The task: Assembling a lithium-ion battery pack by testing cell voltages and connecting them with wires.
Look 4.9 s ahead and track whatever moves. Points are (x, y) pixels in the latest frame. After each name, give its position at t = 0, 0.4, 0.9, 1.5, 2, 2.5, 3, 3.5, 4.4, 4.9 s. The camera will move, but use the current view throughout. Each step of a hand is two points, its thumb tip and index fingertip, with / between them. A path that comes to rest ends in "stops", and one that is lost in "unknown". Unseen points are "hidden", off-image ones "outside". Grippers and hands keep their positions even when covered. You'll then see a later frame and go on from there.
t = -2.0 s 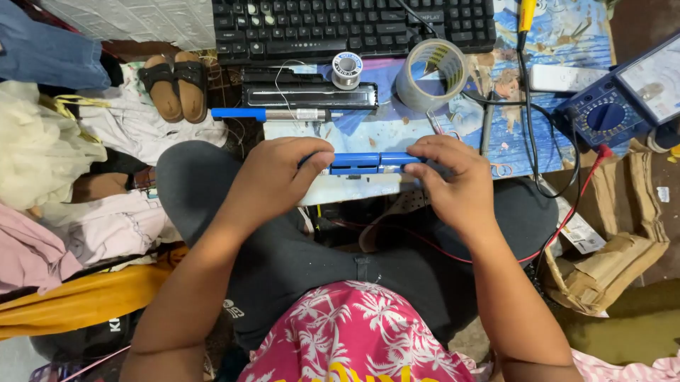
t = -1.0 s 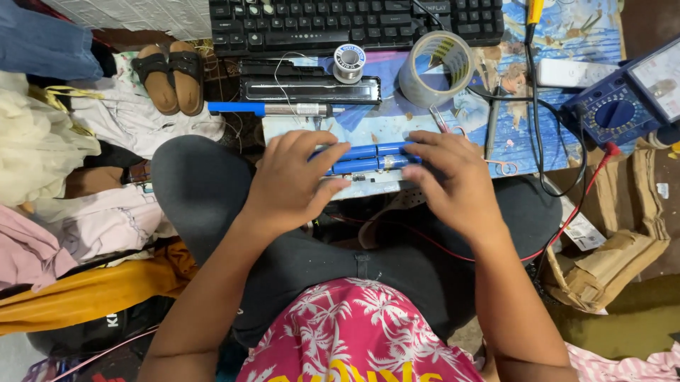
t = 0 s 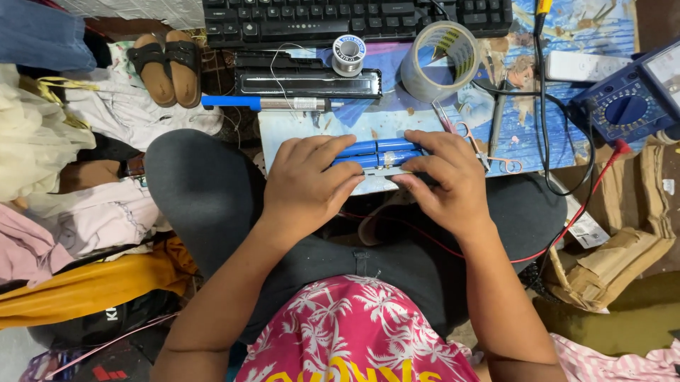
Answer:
blue battery cell pack: (357, 156) (356, 155) (355, 154) (355, 153) (355, 153) (355, 153) (355, 152) (352, 159) (348, 164) (346, 164)
left hand: (357, 176)/(359, 168) (357, 173)/(360, 167) (377, 174)/(378, 152) (375, 167)/(376, 154) (376, 167)/(377, 158) (377, 166)/(378, 158) (353, 172)/(370, 134) (356, 181)/(369, 140) (335, 180)/(369, 150) (337, 175)/(364, 149)
right hand: (395, 173)/(403, 168) (395, 169)/(405, 166) (393, 171)/(404, 161) (396, 166)/(404, 164) (394, 164)/(404, 158) (394, 165)/(406, 154) (408, 168)/(410, 160) (412, 172)/(417, 168) (407, 180)/(418, 173) (406, 179)/(417, 172)

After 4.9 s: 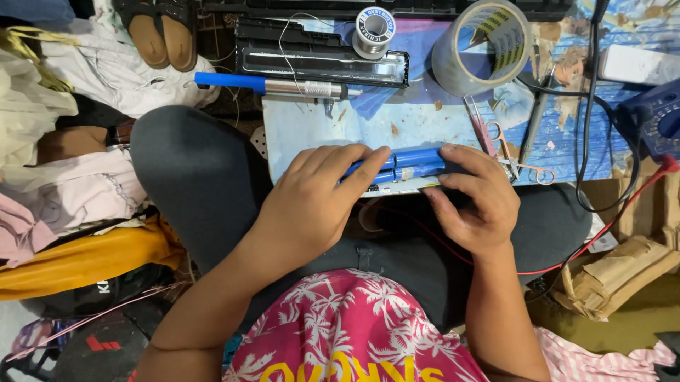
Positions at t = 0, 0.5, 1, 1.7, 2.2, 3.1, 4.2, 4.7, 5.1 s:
blue analog multimeter: (657, 117) (657, 117) (657, 117) (657, 117) (657, 117) outside outside outside outside
left hand: (352, 181)/(386, 154) (350, 188)/(373, 168) (378, 184)/(377, 180) (456, 297)/(463, 279) (540, 316)/(541, 301) outside outside (416, 247)/(436, 212) (436, 245)/(434, 237)
right hand: (427, 188)/(441, 180) (426, 184)/(441, 173) (431, 188)/(443, 175) (512, 310)/(511, 299) outside outside outside (482, 326)/(478, 329) (405, 291)/(409, 268)

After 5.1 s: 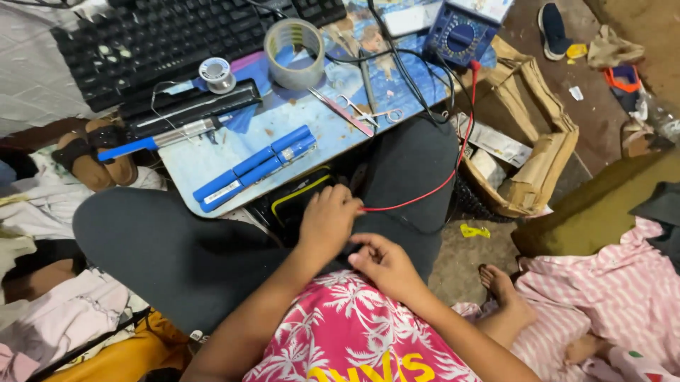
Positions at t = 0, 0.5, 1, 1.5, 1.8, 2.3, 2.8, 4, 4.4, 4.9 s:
red-tipped test probe with red lead: hidden hidden hidden hidden hidden hidden (448, 194) (423, 181) (386, 178) (310, 172)
gray test probe with black lead: hidden hidden hidden hidden (411, 124) (426, 112) (437, 189) (238, 282) (171, 258) (187, 199)
left hand: (360, 209)/(358, 205) (387, 206)/(397, 194) (433, 203)/(433, 183) (417, 147)/(426, 109) (406, 119)/(419, 100) (401, 104)/(411, 93) (419, 209)/(427, 204) (244, 259)/(244, 244) (205, 207)/(203, 215) (208, 172)/(202, 162)
right hand: (354, 259)/(351, 240) (355, 240)/(359, 212) (384, 177)/(383, 166) (536, 150)/(488, 174) (579, 165)/(531, 198) (623, 175)/(587, 193) (612, 191)/(595, 167) (410, 180)/(426, 170) (359, 157)/(363, 156) (285, 167)/(289, 165)

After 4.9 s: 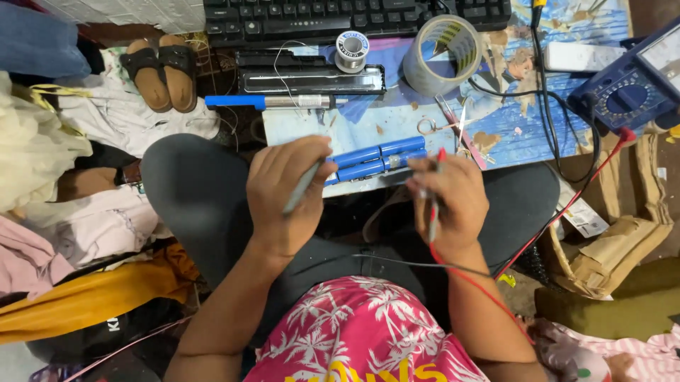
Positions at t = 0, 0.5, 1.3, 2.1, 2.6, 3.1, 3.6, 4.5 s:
red-tipped test probe with red lead: (436, 196) (443, 164) (449, 157) (445, 164) (444, 168) stops
gray test probe with black lead: (304, 185) (337, 154) (342, 179) (304, 231) (323, 226) (336, 219) (343, 223) (355, 220)
left hand: (337, 163)/(331, 149) (346, 138)/(338, 123) (336, 143)/(356, 126) (352, 214)/(342, 188) (350, 201)/(350, 190) (363, 196)/(350, 188) (362, 193)/(350, 190) (360, 188)/(354, 189)
right hand: (411, 181)/(412, 178) (425, 148)/(421, 149) (419, 146)/(430, 139) (418, 152)/(426, 152) (418, 155)/(426, 160) stops

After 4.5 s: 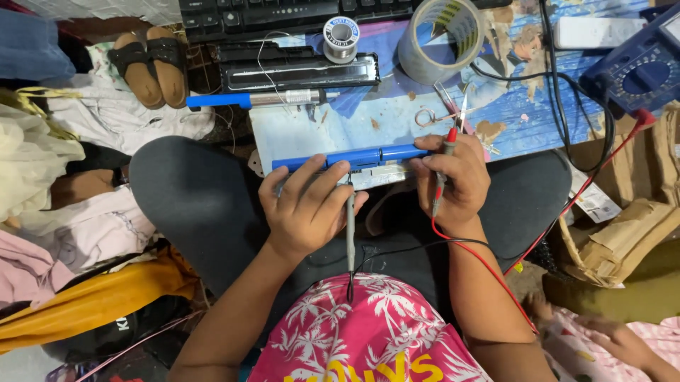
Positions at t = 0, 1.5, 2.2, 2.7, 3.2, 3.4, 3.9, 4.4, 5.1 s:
red-tipped test probe with red lead: (444, 172) (443, 162) (482, 162) (463, 181) (491, 203) (529, 216) (398, 259) (396, 265) (385, 227)
gray test probe with black lead: (351, 226) (324, 203) (307, 229) (306, 245) (318, 244) (316, 249) (304, 245) (298, 247) (316, 245)
small metal scissors: (455, 115) (455, 115) (462, 124) (459, 136) (474, 155) (502, 181) (357, 211) (349, 229) (350, 214)
left hand: (355, 192)/(350, 192) (362, 184)/(345, 175) (349, 212)/(342, 195) (343, 222)/(338, 210) (351, 212)/(346, 204) (349, 211)/(349, 197) (334, 216)/(334, 182) (335, 207)/(334, 200) (352, 204)/(349, 200)
right hand: (415, 157)/(422, 165) (423, 143)/(418, 147) (457, 145)/(466, 149) (452, 168)/(450, 168) (483, 181)/(473, 195) (497, 177)/(517, 204) (365, 257)/(372, 258) (354, 282)/(369, 259) (357, 212)/(364, 219)

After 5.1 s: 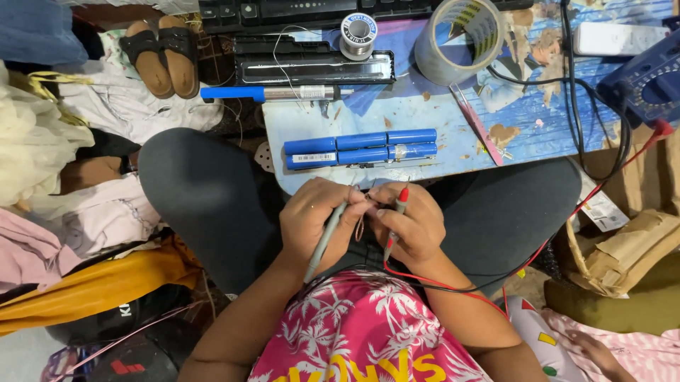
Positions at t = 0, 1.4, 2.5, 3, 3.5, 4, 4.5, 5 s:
red-tipped test probe with red lead: (395, 225) (396, 208) (392, 206) (392, 206) (397, 206) (400, 209) (400, 212) (409, 214)
gray test probe with black lead: (326, 240) (326, 205) (328, 207) (325, 206) (329, 207) (332, 212) (316, 221) (318, 216)
small metal scissors: (361, 210) (371, 189) (371, 187) (365, 184) (366, 180) (367, 173) (364, 177) (364, 179)
left hand: (364, 200)/(360, 196) (347, 164)/(352, 164) (343, 156)/(350, 163) (340, 158)/(349, 163) (343, 161)/(351, 166) (350, 167)/(354, 169) (351, 178)/(350, 171) (347, 164)/(350, 180)
right hand: (368, 208)/(374, 216) (366, 184)/(380, 198) (361, 180)/(374, 195) (359, 183)/(375, 191) (361, 191)/(380, 196) (359, 196)/(378, 201) (358, 207)/(380, 204) (375, 208)/(391, 206)

